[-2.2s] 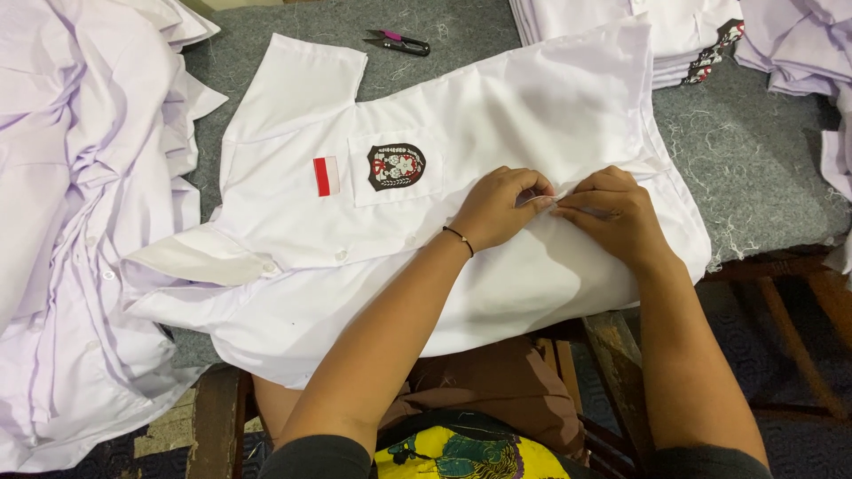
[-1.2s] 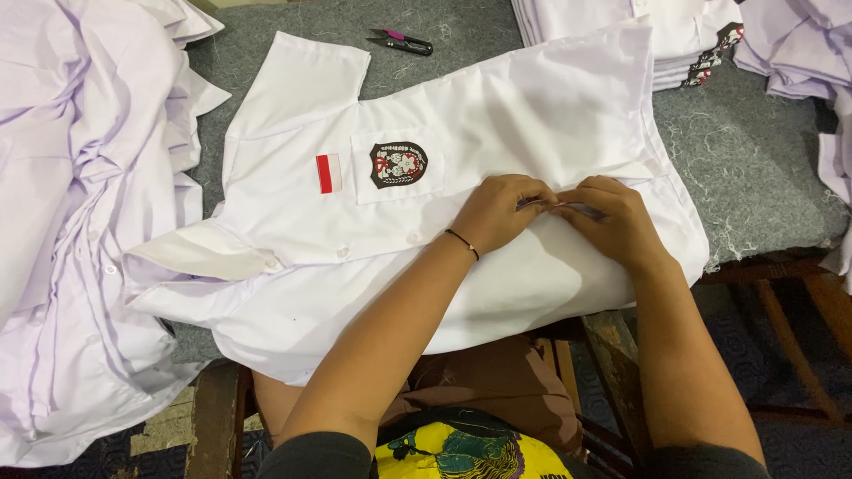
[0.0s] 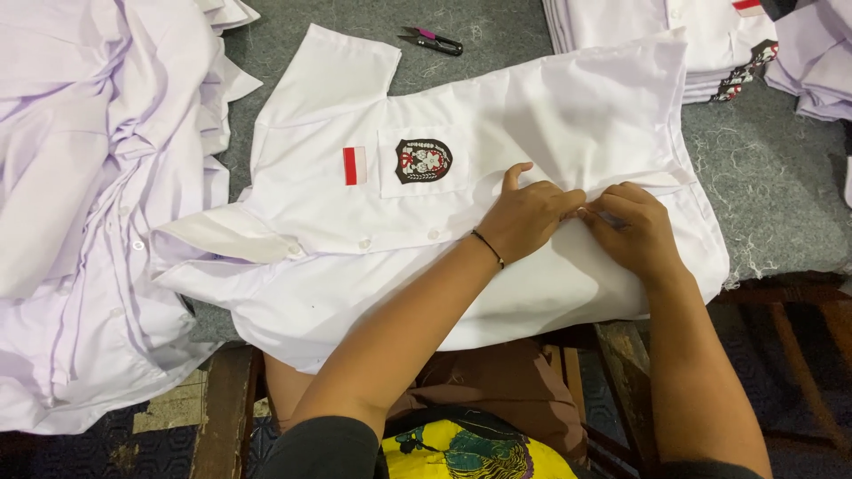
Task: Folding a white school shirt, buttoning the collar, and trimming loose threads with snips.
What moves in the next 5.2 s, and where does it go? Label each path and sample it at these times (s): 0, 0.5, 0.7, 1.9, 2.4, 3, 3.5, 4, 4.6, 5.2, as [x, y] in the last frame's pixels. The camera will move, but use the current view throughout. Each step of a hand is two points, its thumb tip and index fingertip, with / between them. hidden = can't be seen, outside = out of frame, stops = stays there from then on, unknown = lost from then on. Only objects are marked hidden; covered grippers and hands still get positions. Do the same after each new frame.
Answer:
white school shirt with badge: [466, 213] [468, 214] [469, 214] [462, 210] [457, 214] [455, 216] [446, 209] [425, 199] stops
black and pink thread snips: [433, 41] [433, 41] [433, 41] [433, 41] [433, 41] [433, 41] [433, 41] [430, 41] [436, 43] [418, 115]
left hand: [564, 210]/[580, 203] [567, 214]/[580, 209] [568, 208]/[580, 203] [531, 230]/[539, 201] [376, 138]/[384, 132] [369, 125]/[370, 127] [357, 117]/[368, 119] [365, 112]/[374, 97] [357, 127]/[371, 128] [370, 116]/[375, 119]
right hand: [583, 211]/[591, 215] [584, 212]/[586, 195] [583, 211]/[583, 196] [615, 212]/[617, 204] [698, 195]/[686, 184] [653, 186]/[668, 166] [622, 128]/[621, 122] [426, 54]/[431, 19] [439, 47]/[447, 59] [411, 106]/[407, 102]

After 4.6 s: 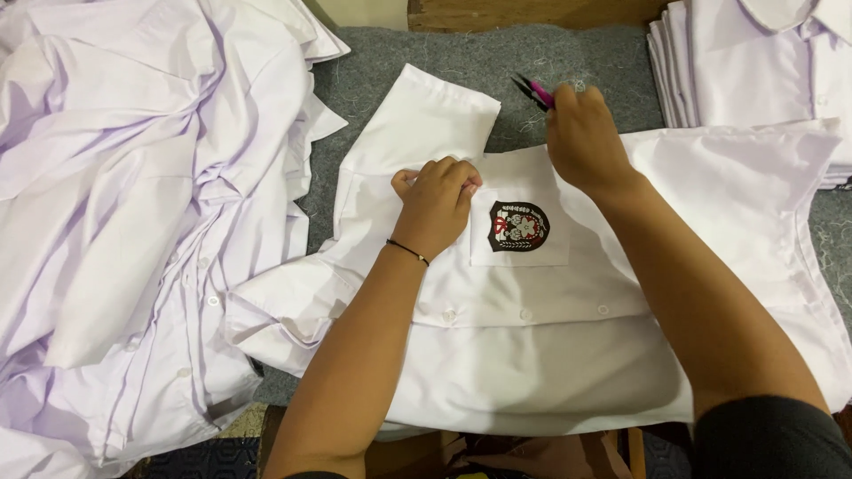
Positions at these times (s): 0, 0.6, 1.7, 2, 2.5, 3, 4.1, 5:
black and pink thread snips: [543, 98] [524, 180] [522, 191] [522, 183] [510, 186] [516, 188] [573, 125] [587, 115]
left hand: [459, 189]/[476, 192] [481, 182]/[484, 185] [485, 176]/[484, 180] [477, 170]/[478, 173] [475, 167]/[476, 170] [488, 166]/[489, 169] [458, 145]/[460, 147] [510, 187]/[519, 170]
right hand: [555, 108]/[562, 121] [533, 180]/[523, 171] [522, 191]/[521, 176] [523, 187]/[523, 169] [509, 191]/[509, 175] [510, 189]/[509, 177] [572, 140]/[571, 116] [590, 127]/[585, 110]

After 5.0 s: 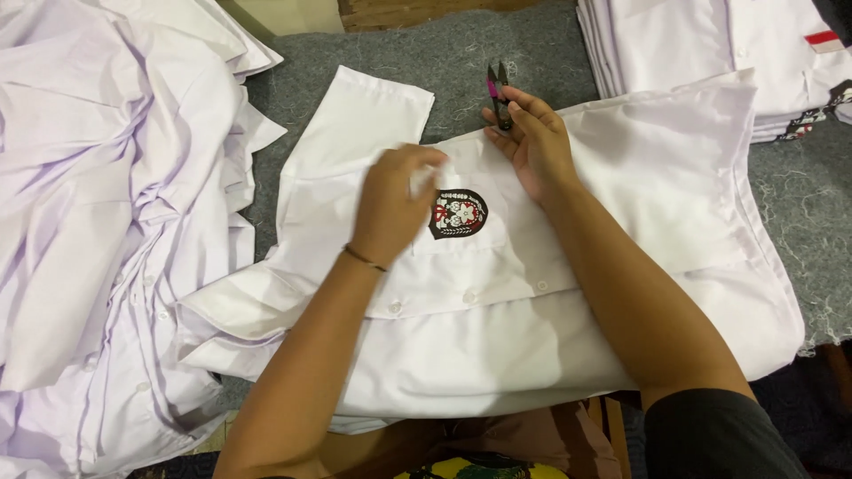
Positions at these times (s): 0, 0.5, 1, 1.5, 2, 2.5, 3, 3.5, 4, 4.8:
white school shirt with badge: [493, 269] [493, 269] [493, 269] [493, 269] [493, 269] [503, 262] [501, 266] [503, 265] [512, 259] [515, 258]
black and pink thread snips: [499, 96] [504, 98] [509, 94] [513, 92] [506, 97] [492, 113] stops
left hand: [432, 176]/[437, 158] [459, 184]/[472, 194] [449, 119]/[441, 138] [441, 144]/[423, 88] [241, 322]/[250, 288] [187, 352]/[140, 314] [181, 366]/[146, 328] [234, 414]/[203, 325] [241, 361]/[259, 350] [257, 367]/[258, 352]
right hand: [510, 107]/[505, 91] [512, 109]/[505, 96] [510, 112]/[515, 92] [511, 118]/[514, 90] [494, 118]/[517, 87] [390, 217]/[383, 203] [260, 345]/[255, 344] [344, 335]/[349, 346] [405, 314]/[408, 328] [386, 327]/[397, 311]

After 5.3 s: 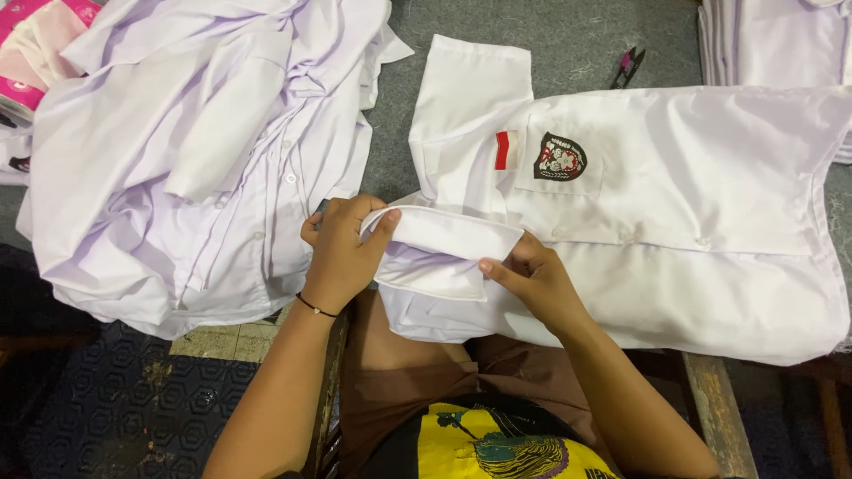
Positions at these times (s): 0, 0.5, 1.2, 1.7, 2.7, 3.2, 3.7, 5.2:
left hand: [394, 209]/[390, 224] [388, 215]/[384, 225] [379, 233]/[380, 222] [370, 241]/[365, 227] [390, 224]/[400, 210] [400, 246]/[420, 211] [410, 235]/[435, 240] [428, 264]/[430, 239]
right hand: [485, 264]/[493, 266] [482, 253]/[483, 267] [471, 273]/[460, 258] [449, 268]/[449, 252] [470, 208]/[467, 210] [477, 223]/[469, 219] [489, 226]/[482, 209] [482, 243]/[471, 245]

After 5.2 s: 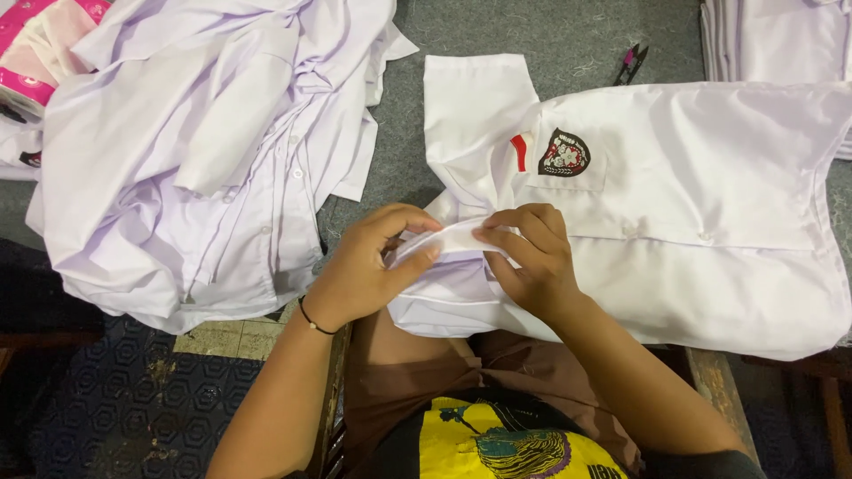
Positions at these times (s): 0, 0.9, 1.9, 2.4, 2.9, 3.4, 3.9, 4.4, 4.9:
left hand: [437, 255]/[438, 230] [419, 268]/[426, 219] [397, 232]/[406, 204] [405, 221]/[393, 177] [411, 211]/[426, 218] [404, 204]/[419, 207] [391, 208]/[394, 194] [414, 233]/[404, 181] [371, 221]/[407, 181]
right hand: [489, 235]/[478, 237] [513, 209]/[503, 210] [498, 253]/[481, 262] [493, 274]/[488, 285] [493, 269]/[486, 281] [485, 279]/[484, 290] [482, 290]/[474, 300] [433, 207]/[424, 181] [464, 175]/[452, 170]

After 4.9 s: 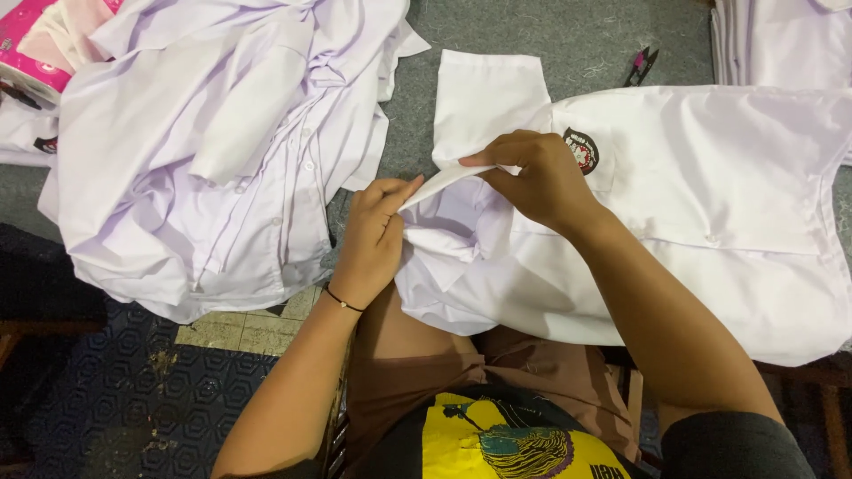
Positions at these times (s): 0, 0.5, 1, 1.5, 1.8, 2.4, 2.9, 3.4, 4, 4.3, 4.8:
left hand: [385, 214]/[422, 175] [403, 208]/[417, 193] [394, 212]/[416, 189] [493, 250]/[473, 215] [492, 239]/[473, 222] [487, 246]/[475, 251] [490, 248]/[478, 240] [465, 240]/[465, 185] [444, 251]/[443, 245] [444, 246]/[434, 244] [425, 230]/[401, 240]
right hand: [480, 170]/[468, 165] [460, 194]/[452, 187] [504, 178]/[485, 166] [492, 181]/[465, 165] [483, 197]/[471, 205] [452, 211]/[500, 194] [484, 187]/[468, 190] [471, 197]/[478, 166] [450, 254]/[468, 250] [456, 251]/[474, 251] [481, 242]/[497, 246]

